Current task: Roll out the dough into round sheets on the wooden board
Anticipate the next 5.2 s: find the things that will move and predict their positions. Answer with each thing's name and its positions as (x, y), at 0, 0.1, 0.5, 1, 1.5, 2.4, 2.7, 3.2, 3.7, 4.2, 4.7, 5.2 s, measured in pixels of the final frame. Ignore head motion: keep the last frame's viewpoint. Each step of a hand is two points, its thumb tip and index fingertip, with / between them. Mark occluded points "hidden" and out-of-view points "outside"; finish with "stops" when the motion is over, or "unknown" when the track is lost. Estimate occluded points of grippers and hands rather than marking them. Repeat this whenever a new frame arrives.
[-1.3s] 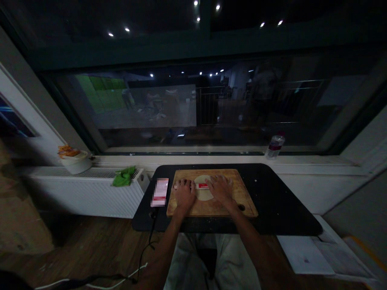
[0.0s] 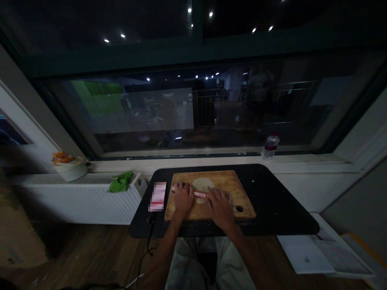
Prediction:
wooden rolling pin with red label: (200, 194) (200, 193) (199, 187) (200, 188) (201, 190) (209, 176) stops
left hand: (190, 186)/(190, 188) (189, 186)/(190, 188) (189, 185)/(189, 187) (189, 185)/(189, 187) (189, 185)/(189, 186) (212, 195)/(203, 184) (211, 194)/(204, 185) (209, 191)/(197, 180) (209, 194)/(203, 183) (212, 196)/(202, 182) (208, 190)/(195, 181) (212, 198)/(205, 185)
right hand: (207, 198)/(206, 188) (206, 194)/(207, 186) (204, 179)/(206, 179) (205, 181)/(206, 180) (207, 193)/(205, 187) (216, 182)/(215, 178) stops

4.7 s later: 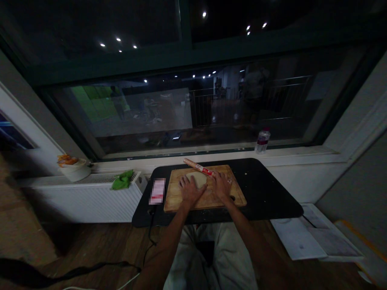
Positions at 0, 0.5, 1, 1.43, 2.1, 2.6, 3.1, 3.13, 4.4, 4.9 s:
wooden rolling pin with red label: (206, 171) (205, 173) (205, 175) (204, 179) (202, 187) (202, 191) (203, 192) (203, 193) (203, 190) (202, 185)
flat round dough sheet: (196, 182) (204, 187) (204, 185) (201, 185) stops
left hand: (204, 184)/(192, 177) (208, 191)/(202, 180) (202, 189)/(201, 175) (191, 179)/(192, 177) (189, 188)/(192, 187) (190, 192)/(193, 189) (190, 193)/(192, 191) (190, 193)/(192, 191) (194, 189)/(196, 185) (192, 175)/(191, 173)
right hand: (212, 176)/(212, 172) (211, 176)/(211, 173) (210, 177)/(211, 175) (212, 175)/(212, 178) (213, 187)/(209, 184) (213, 191)/(209, 188) (214, 194)/(210, 191) (214, 194)/(210, 191) (210, 182)/(209, 180) (207, 171)/(208, 169)

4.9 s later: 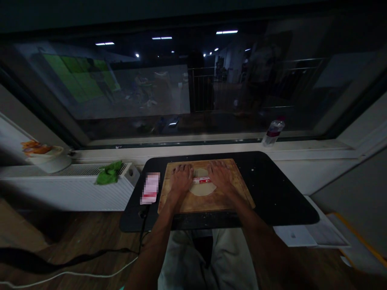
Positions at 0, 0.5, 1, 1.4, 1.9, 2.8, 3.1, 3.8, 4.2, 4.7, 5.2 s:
wooden rolling pin with red label: (203, 180) (203, 182) (203, 188) (203, 188) (201, 183) (203, 186) (205, 185) (202, 189) stops
left hand: (191, 169)/(190, 166) (189, 175)/(187, 169) (189, 182)/(187, 178) (189, 183)/(188, 181) (191, 184)/(190, 179) (191, 178)/(190, 177) (192, 171)/(192, 171) (187, 186)/(188, 180) (188, 182)/(188, 178) (189, 173)/(189, 171) (189, 183)/(190, 179)
right hand: (209, 164)/(209, 162) (213, 172)/(212, 163) (216, 182)/(216, 176) (216, 182)/(216, 175) (211, 170)/(210, 166) (216, 182)/(214, 179) (216, 184)/(215, 181) (215, 182)/(213, 178) (214, 182)/(213, 176) (214, 180)/(213, 178) (213, 186)/(211, 180)

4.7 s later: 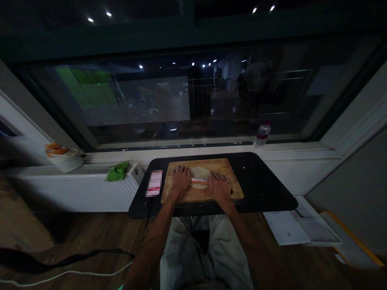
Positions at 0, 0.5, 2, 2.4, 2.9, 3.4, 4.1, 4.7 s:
left hand: (189, 171)/(189, 170) (188, 179)/(190, 177) (187, 184)/(187, 175) (188, 180)/(190, 172) (189, 175)/(193, 170) (194, 174)/(199, 169) (186, 181)/(189, 175) (188, 173)/(189, 168)
right hand: (210, 176)/(209, 175) (210, 182)/(208, 177) (213, 191)/(207, 183) (211, 192)/(206, 183) (209, 202)/(201, 190) (211, 196)/(206, 187) (211, 187)/(206, 180) (210, 167)/(211, 166)

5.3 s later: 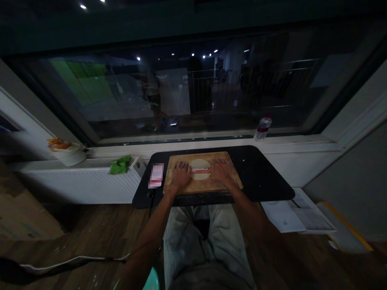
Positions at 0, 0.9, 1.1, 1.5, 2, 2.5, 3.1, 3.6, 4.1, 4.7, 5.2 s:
wooden rolling pin with red label: (201, 171) (202, 176) (201, 174) (205, 168) (207, 166) (206, 167) (207, 166) (207, 165) (208, 160) (207, 163) (200, 168)
left hand: (189, 169)/(190, 165) (190, 182)/(189, 171) (189, 181)/(188, 171) (184, 172)/(180, 160) (187, 174)/(188, 164) (186, 172)/(186, 163) (185, 167)/(180, 159) (203, 176)/(196, 162) (208, 175)/(207, 168) (194, 177)/(193, 169) (188, 168)/(189, 164)
right hand: (212, 164)/(211, 162) (215, 169)/(213, 165) (211, 171)/(210, 165) (213, 172)/(210, 167) (214, 170)/(212, 166) (214, 170)/(213, 166) (214, 170)/(212, 166) (214, 169)/(213, 164) (216, 166)/(214, 160) (215, 168)/(212, 162) (211, 168)/(208, 167)

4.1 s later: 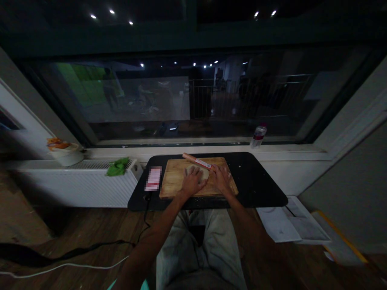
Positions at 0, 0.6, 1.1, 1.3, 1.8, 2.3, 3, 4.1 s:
wooden rolling pin with red label: (206, 165) (204, 168) (197, 173) (197, 173) (198, 174) (198, 177) (198, 181) (196, 174)
left hand: (205, 181)/(204, 174) (190, 181)/(190, 174) (185, 172)/(187, 169) (183, 170)/(184, 172) (183, 168)/(184, 165) (182, 176)/(182, 176) (183, 179)/(182, 177) (182, 166)/(182, 166)
right hand: (213, 171)/(211, 166) (211, 174)/(209, 167) (208, 173)/(205, 172) (209, 169)/(208, 171) (208, 168)/(208, 164) (211, 172)/(211, 169) (211, 176)/(212, 170) (205, 165)/(207, 158)

